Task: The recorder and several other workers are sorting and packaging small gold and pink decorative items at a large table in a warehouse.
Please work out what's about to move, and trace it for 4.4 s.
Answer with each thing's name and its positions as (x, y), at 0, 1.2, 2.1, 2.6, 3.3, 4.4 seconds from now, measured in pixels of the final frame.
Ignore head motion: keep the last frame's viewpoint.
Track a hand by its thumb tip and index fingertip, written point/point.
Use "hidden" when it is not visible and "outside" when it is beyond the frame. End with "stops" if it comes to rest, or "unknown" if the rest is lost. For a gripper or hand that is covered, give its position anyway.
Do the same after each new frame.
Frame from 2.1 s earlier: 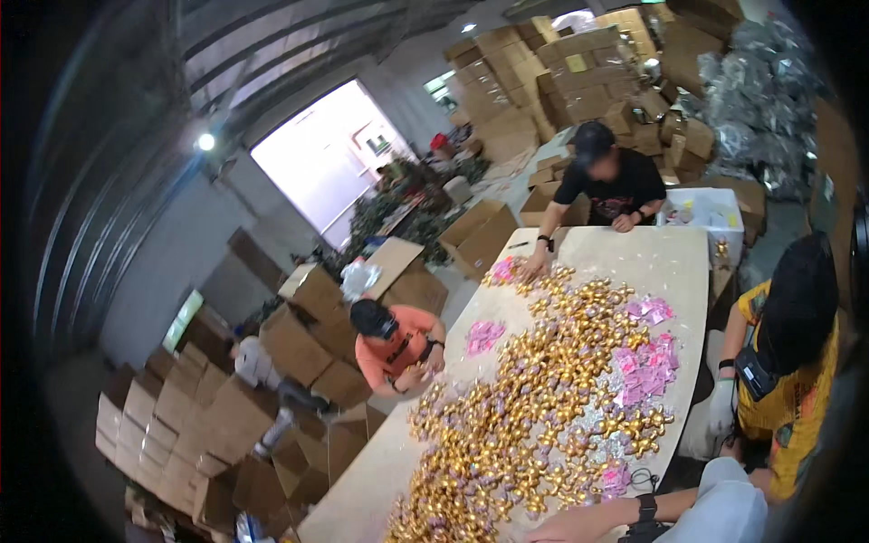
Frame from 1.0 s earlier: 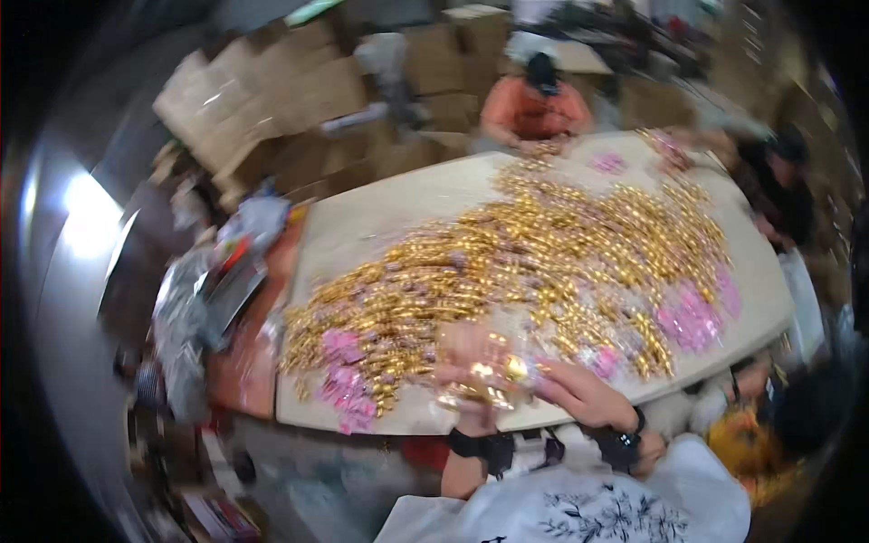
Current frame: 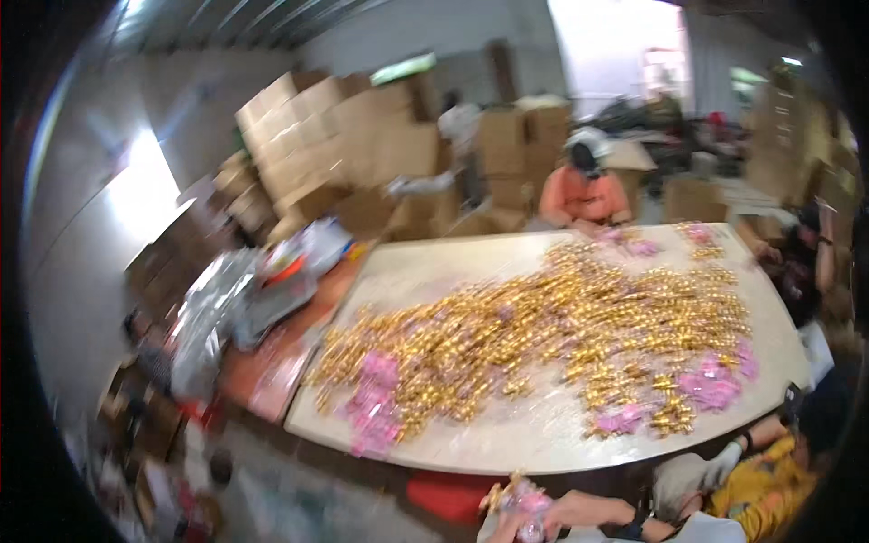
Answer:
bunch of gold bear ornaments with pink tags: (521, 505) (558, 519) (573, 483) (589, 456) (582, 469) (596, 452)
left hand: (534, 535)/(536, 507) outside/(532, 521) (554, 477)/(565, 460) (570, 455)/(577, 436) (556, 472)/(570, 452) (529, 476)/(553, 456)
right hand: (548, 523)/(546, 527) outside/(522, 542) (638, 484)/(646, 477) (555, 478)/(554, 470) (594, 502)/(596, 505) (543, 476)/(542, 479)

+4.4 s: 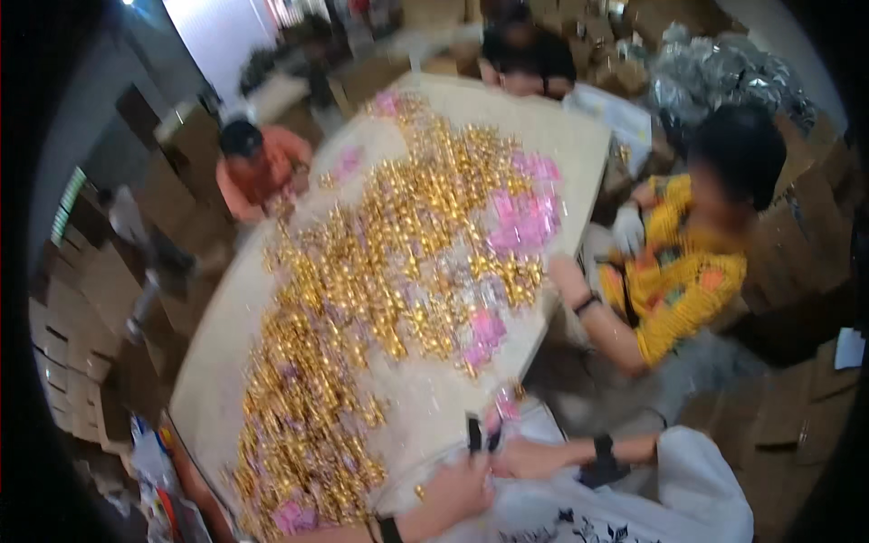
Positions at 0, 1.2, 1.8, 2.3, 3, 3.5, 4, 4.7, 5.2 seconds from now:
bunch of gold bear ornaments with pink tags: (506, 405) (506, 407) (528, 409) (473, 420) (430, 380) (419, 377) (412, 378) (439, 375) (423, 401)
gold bear ornament: (424, 490) (478, 484) (497, 484) (434, 479) (379, 390) hidden hidden hidden hidden
left hand: (490, 488)/(482, 454) (481, 494)/(474, 468) (503, 498)/(493, 474) (452, 500)/(455, 456) (397, 403)/(377, 385) (408, 402)/(375, 375) (390, 397)/(385, 389) (435, 394)/(427, 383) (396, 390)/(402, 385)
right hand: (498, 472)/(500, 471) (500, 477)/(511, 484) (512, 486)/(514, 487) (470, 432)/(458, 414) (404, 333)/(406, 365) (394, 367)/(378, 374) (409, 386)/(403, 362) (433, 382)/(435, 348) (438, 370)/(435, 373)

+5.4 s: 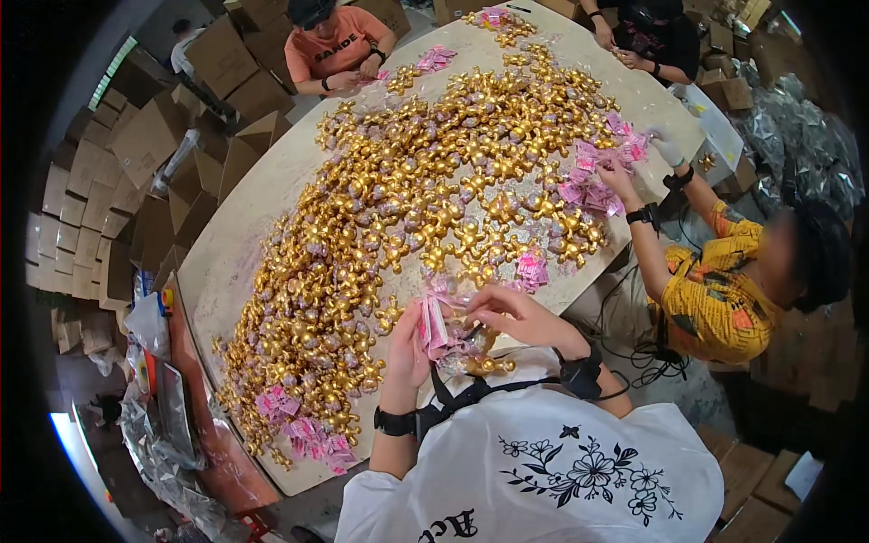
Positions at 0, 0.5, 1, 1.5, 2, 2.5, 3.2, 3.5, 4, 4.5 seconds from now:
bunch of gold bear ornaments with pink tags: (445, 330) (431, 332) (428, 333) (444, 316) (462, 335) (456, 316) (508, 245) (513, 241) (477, 285) (481, 308)
left hand: (412, 303)/(434, 299) (401, 307)/(424, 301) (410, 318)/(405, 312) (461, 317)/(447, 306) (478, 343)/(461, 328) (448, 306)/(443, 313) (346, 347)/(313, 336) (398, 372)/(357, 368) (380, 366)/(371, 360) (384, 361)/(372, 354)
right hand: (482, 312)/(473, 308) (463, 351)/(450, 328) (458, 344)/(459, 337) (470, 297)/(454, 298) (465, 328)/(450, 322) (467, 306)/(456, 301) (535, 273)/(520, 286) (541, 267)/(523, 275) (558, 279)/(550, 311) (473, 296)/(476, 314)

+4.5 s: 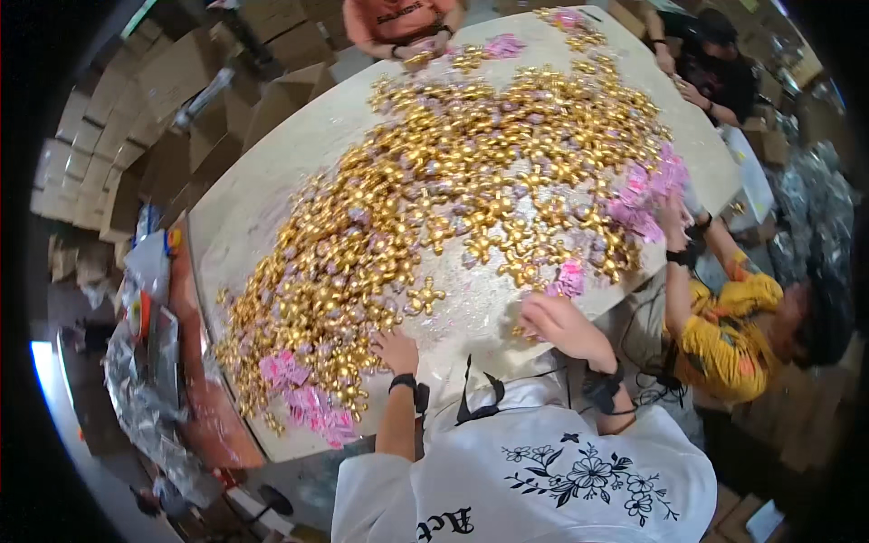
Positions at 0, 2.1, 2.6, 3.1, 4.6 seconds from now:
bunch of gold bear ornaments with pink tags: (538, 315) (500, 346) (499, 331) (482, 325) (480, 322)
gold bear ornament: hidden (434, 368) (483, 366) (477, 302) hidden
left hand: (402, 341)/(390, 332) (418, 359)/(429, 346) (472, 365)/(461, 364) (368, 279)/(374, 280) (397, 311)/(399, 314)
right hand: (533, 302)/(530, 319) (502, 318)/(497, 339) (491, 318)/(481, 334) (481, 268)/(473, 286) (438, 360)/(454, 386)

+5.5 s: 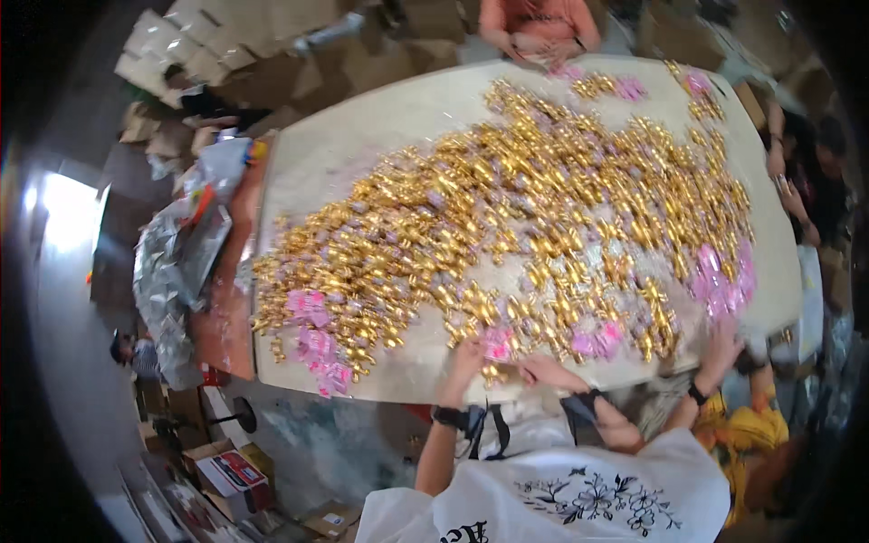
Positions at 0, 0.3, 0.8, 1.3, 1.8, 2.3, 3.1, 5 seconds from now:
bunch of gold bear ornaments with pink tags: (498, 350) (500, 348) (475, 390) (476, 432) (512, 397) (530, 380) (546, 388) (554, 374)
gold bear ornament: hidden hidden hidden (446, 338) (474, 433) (487, 429) (499, 436) (487, 404)
left hand: (483, 345)/(482, 337) (479, 336)/(483, 331) (510, 311)/(508, 291) (451, 353)/(445, 326) (472, 449)/(489, 402) (490, 455)/(507, 408) (497, 449)/(500, 427) (502, 415)/(509, 387)
right hand: (521, 361)/(521, 375) (517, 351)/(509, 358) (527, 411)/(518, 388) (569, 439)/(545, 430) (518, 438)/(512, 430) (515, 432)/(519, 427) (518, 437)/(519, 438) (523, 401)/(523, 384)

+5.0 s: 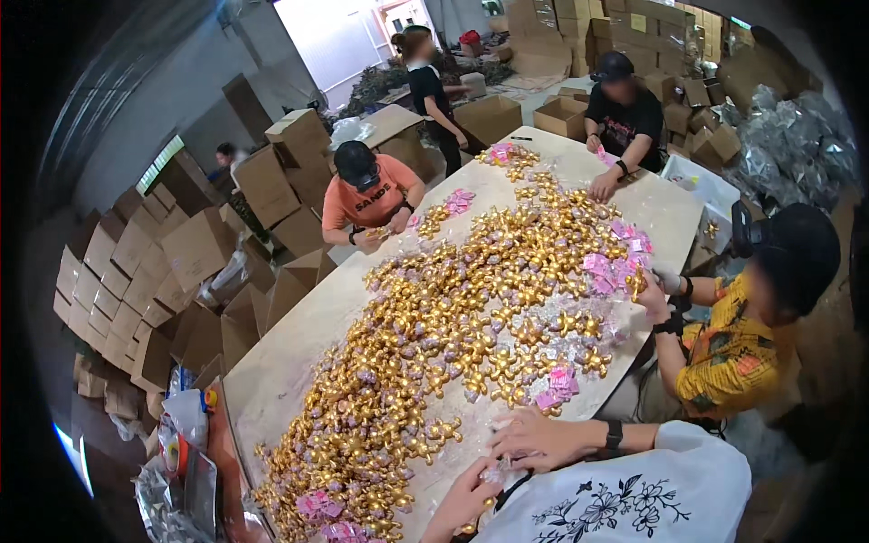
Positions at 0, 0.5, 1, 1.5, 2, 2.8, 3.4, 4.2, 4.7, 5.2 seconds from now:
bunch of gold bear ornaments with pink tags: (523, 432) (482, 468) (487, 455) (489, 428) (492, 436) (477, 432) (474, 439) (476, 375) (484, 401) (477, 405)
gold bear ornament: (489, 486) (446, 447) (421, 442) hidden hidden hidden hidden hidden hidden hidden
left hand: (505, 484)/(496, 464) (453, 457)/(440, 436) (416, 461)/(400, 444) (477, 444)/(461, 423) (372, 419)/(388, 409) (403, 394)/(401, 396) (420, 390)/(418, 389) (440, 403)/(441, 399) (458, 404)/(448, 388) (427, 415)/(434, 410)
right hand: (516, 465)/(507, 455) (487, 470)/(478, 470) (491, 460)/(460, 458) (488, 442)/(469, 420) (476, 479)/(452, 459) (443, 456)/(457, 456) (441, 444)/(471, 457) (471, 376)/(464, 376) (479, 392)/(476, 392) (490, 393)/(482, 379)

